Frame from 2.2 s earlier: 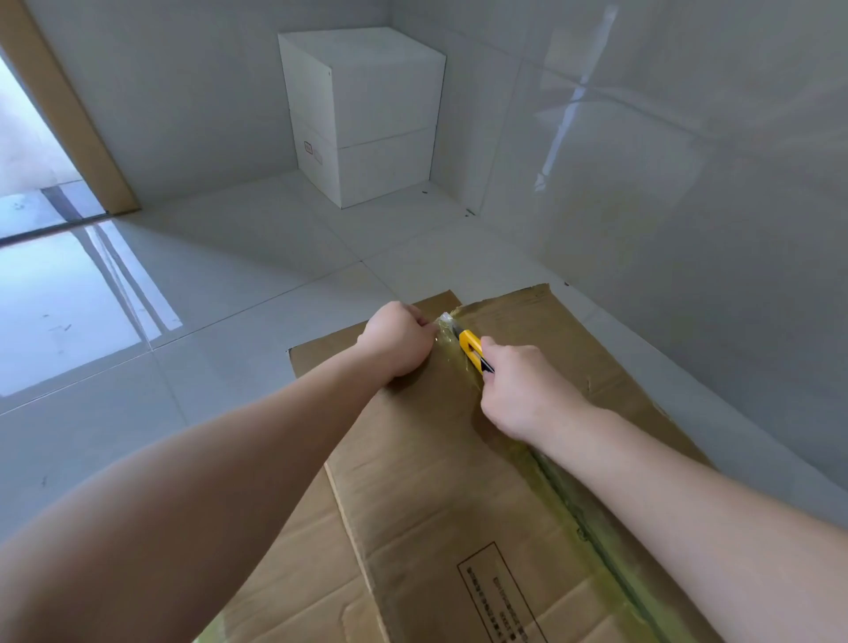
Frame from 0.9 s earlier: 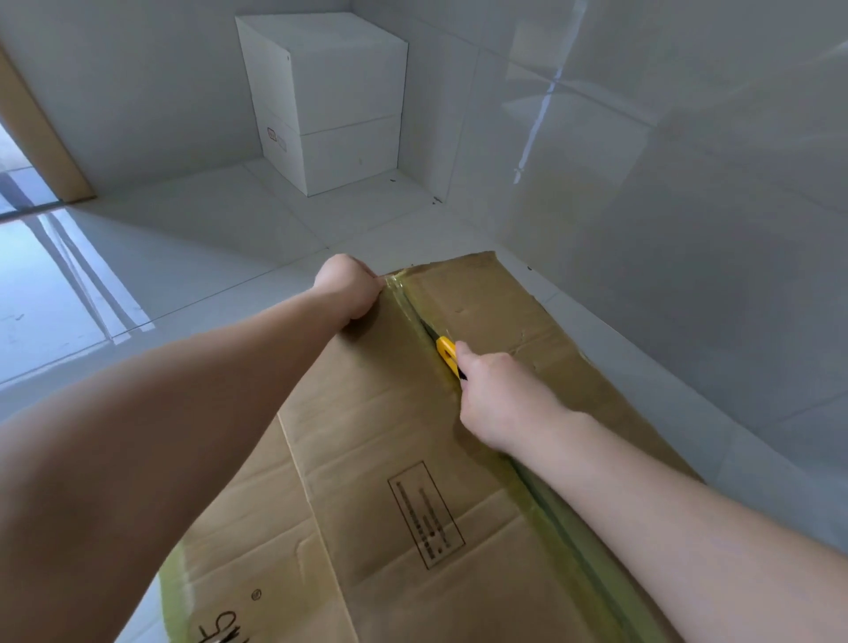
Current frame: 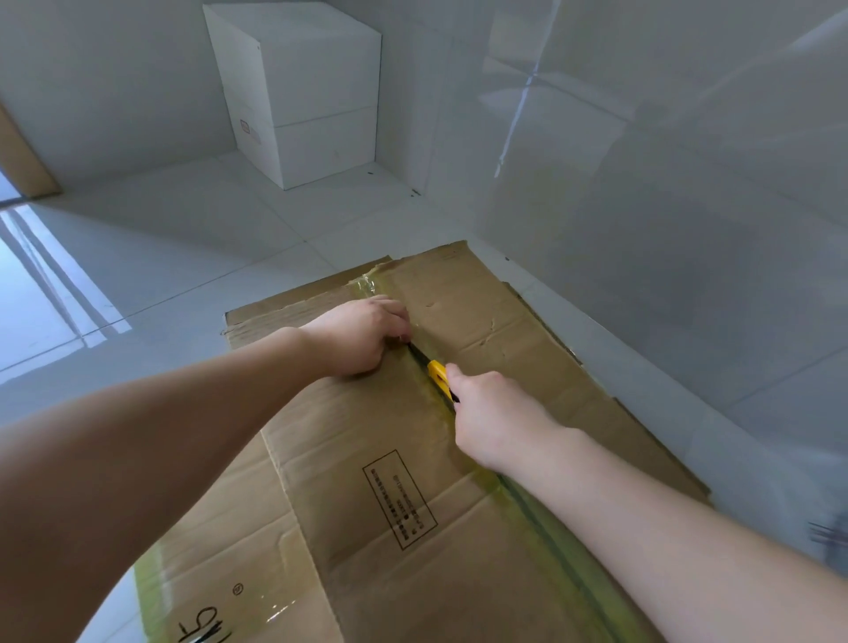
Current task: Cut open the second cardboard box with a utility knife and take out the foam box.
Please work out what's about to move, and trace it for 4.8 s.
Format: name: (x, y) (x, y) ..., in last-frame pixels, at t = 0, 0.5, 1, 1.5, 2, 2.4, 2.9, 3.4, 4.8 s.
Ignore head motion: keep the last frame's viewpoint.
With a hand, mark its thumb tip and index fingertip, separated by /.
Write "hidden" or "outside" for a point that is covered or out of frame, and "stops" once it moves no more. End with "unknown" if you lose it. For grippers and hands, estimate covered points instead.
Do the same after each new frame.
taped brown cardboard box with printed characters: (424, 464) (426, 467) (434, 474) (433, 473) (427, 471) (423, 472) (412, 451) (396, 418) (389, 450)
yellow utility knife: (441, 379) (464, 407) (500, 458) (516, 480) (518, 487) (543, 516) (511, 464) (511, 446) (578, 534)
left hand: (372, 337)/(408, 339) (390, 356)/(418, 362) (389, 353)/(421, 357) (389, 352)/(422, 355) (393, 353)/(422, 355) (407, 357)/(429, 364) (420, 372)/(446, 384) (393, 330)/(420, 331) (483, 436)/(495, 450)
right hand: (466, 400)/(446, 354) (493, 429)/(468, 374) (533, 479)/(502, 413) (549, 500)/(517, 429) (553, 505)/(524, 468) (583, 536)/(535, 461) (544, 485)/(511, 416) (543, 471)/(516, 439) (612, 555)/(576, 477)

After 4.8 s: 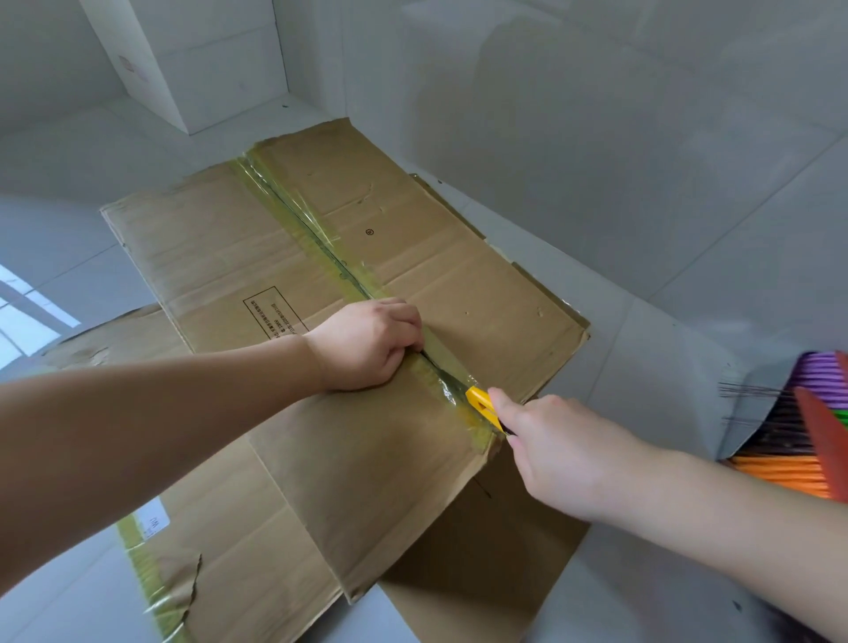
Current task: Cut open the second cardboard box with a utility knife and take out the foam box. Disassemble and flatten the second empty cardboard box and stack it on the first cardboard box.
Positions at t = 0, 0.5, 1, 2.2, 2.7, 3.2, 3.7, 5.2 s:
taped brown cardboard box with printed characters: (344, 384) (341, 381) (336, 373) (361, 362) (361, 362) (361, 362) (361, 362) (352, 360)
yellow utility knife: (485, 408) (526, 442) (572, 477) (552, 343) (532, 333) (409, 228) (693, 249) hidden
left hand: (395, 339)/(413, 352) (395, 340)/(415, 353) (397, 339)/(416, 350) (563, 335)/(534, 372) (528, 325)/(510, 362) (451, 249)/(441, 295) (603, 228)/(598, 237) (372, 316)/(412, 325)
right hand: (514, 419)/(482, 360) (557, 453)/(514, 388) (603, 488)/(553, 425) (554, 347)/(568, 349) (548, 343)/(532, 332) (513, 286)/(456, 228) (647, 278)/(640, 267) (428, 294)/(429, 302)

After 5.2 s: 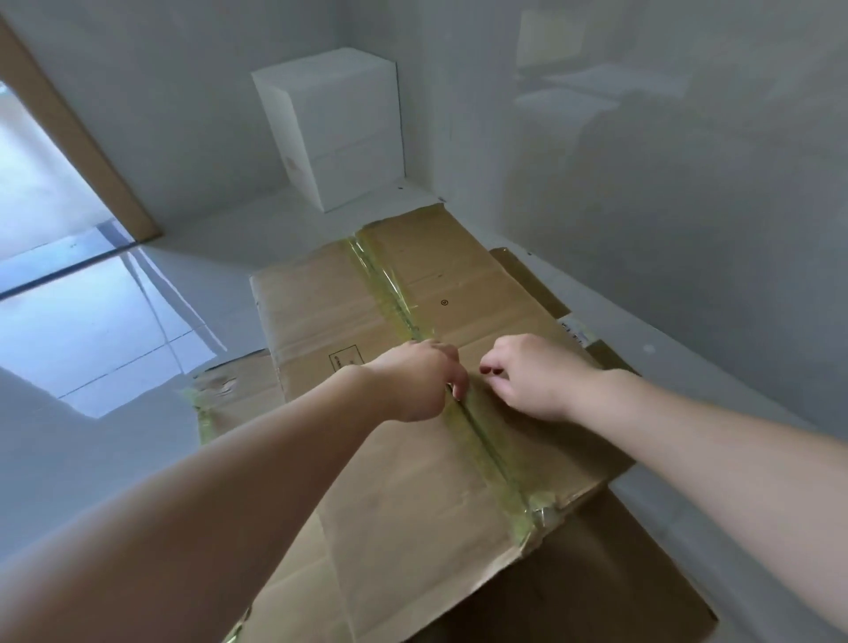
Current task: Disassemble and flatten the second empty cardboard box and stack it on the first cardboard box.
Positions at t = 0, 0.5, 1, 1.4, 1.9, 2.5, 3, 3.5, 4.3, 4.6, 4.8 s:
taped brown cardboard box with printed characters: (424, 418) (426, 416) (400, 422) (368, 437) (384, 423) (413, 395) (409, 399) (401, 404) (402, 419) (404, 418) (414, 411)
left hand: (428, 385)/(466, 397) (455, 382)/(464, 395) (328, 338)/(324, 345) (251, 402)/(252, 397) (320, 403)/(304, 400) (420, 419)/(401, 419) (424, 415)/(403, 414) (498, 337)/(474, 393) (538, 506)/(499, 506) (391, 409)/(377, 383) (356, 372)/(342, 350)
right hand: (483, 370)/(486, 377) (472, 400)/(483, 386) (436, 389)/(447, 374) (396, 403)/(403, 390) (413, 374)/(429, 377) (526, 301)/(516, 258) (564, 365)/(594, 333) (543, 293)/(561, 310) (557, 538)/(545, 479) (514, 522)/(512, 466) (480, 466)/(515, 471)

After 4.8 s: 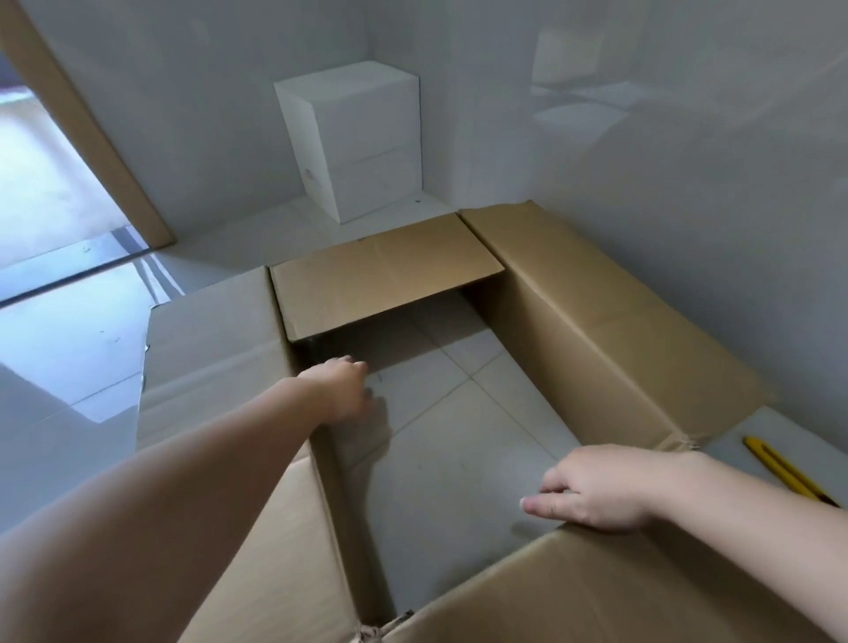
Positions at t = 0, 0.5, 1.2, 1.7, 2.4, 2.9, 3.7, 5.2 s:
taped brown cardboard box with printed characters: (437, 437) (388, 361) (411, 373) (412, 414) (438, 430) (466, 386) (487, 354) (458, 373)
left hand: (377, 394)/(362, 368) (313, 250)/(310, 200) (289, 284)/(286, 253) (377, 387)/(383, 351) (393, 579)/(416, 565) (408, 424)/(436, 410) (457, 365)/(433, 361) (376, 322)/(387, 321)
right hand: (518, 507)/(552, 512) (450, 362)/(491, 369) (406, 328)/(426, 314) (587, 406)/(594, 362) (632, 369)/(707, 359) (710, 341)/(730, 348) (823, 352)/(824, 367) (629, 315)/(641, 305)

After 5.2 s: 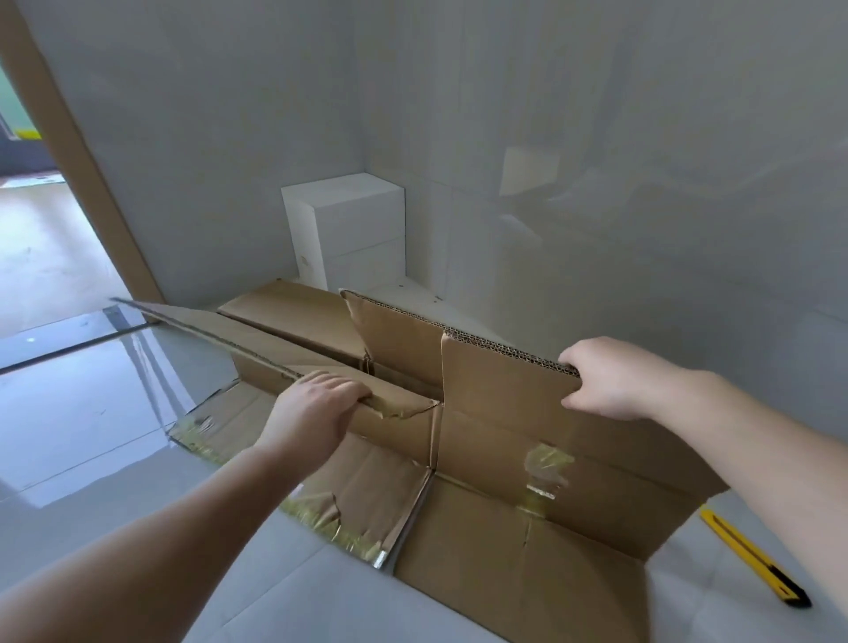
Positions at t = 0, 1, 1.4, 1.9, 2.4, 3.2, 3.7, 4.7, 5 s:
taped brown cardboard box with printed characters: (431, 444) (395, 462) (407, 456) (388, 444) (385, 458) (499, 246) (421, 451) (352, 540) (374, 539)
left hand: (362, 399)/(371, 398) (353, 340)/(401, 361) (348, 393)/(368, 391) (394, 310)/(367, 324) (381, 381)/(370, 373) (376, 136)/(398, 133) (307, 393)/(318, 398) (145, 531)/(195, 491) (205, 552)/(229, 523)
right hand: (570, 396)/(578, 387) (423, 410)/(458, 398) (423, 420)/(458, 406) (423, 414)/(459, 400) (424, 388)/(460, 373) (645, 178)/(655, 178) (441, 499)/(463, 498) outside outside/(328, 624)

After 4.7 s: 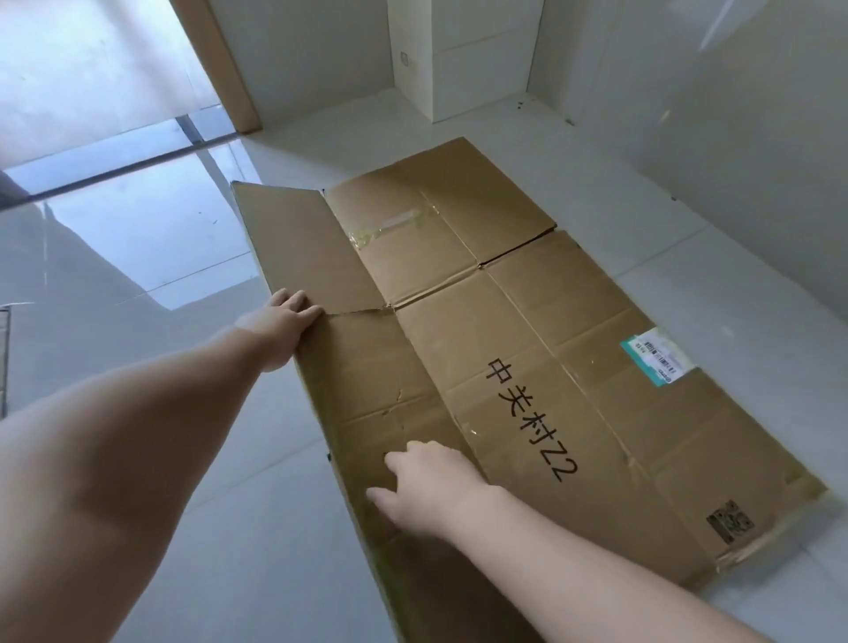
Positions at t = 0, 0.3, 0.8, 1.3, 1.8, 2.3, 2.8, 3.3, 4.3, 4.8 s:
taped brown cardboard box with printed characters: (490, 371) (505, 374) (498, 367) (501, 338) (503, 324) (513, 341) (501, 380) (390, 353) stops
left hand: (281, 332)/(319, 304) (334, 359)/(351, 338) (461, 374)/(449, 329) (499, 269)/(486, 240) (501, 223)/(479, 199) (541, 290)/(528, 259) (498, 374)/(492, 338) (393, 336)/(383, 319) outside outside
right hand: (373, 487)/(398, 464) (446, 499)/(452, 437) (541, 390)/(563, 347) (558, 382)/(587, 353) (558, 383)/(585, 355) (562, 370)/(589, 334) (499, 490)/(526, 445) (456, 357)/(471, 339) (191, 363)/(183, 324) (223, 383)/(231, 376)

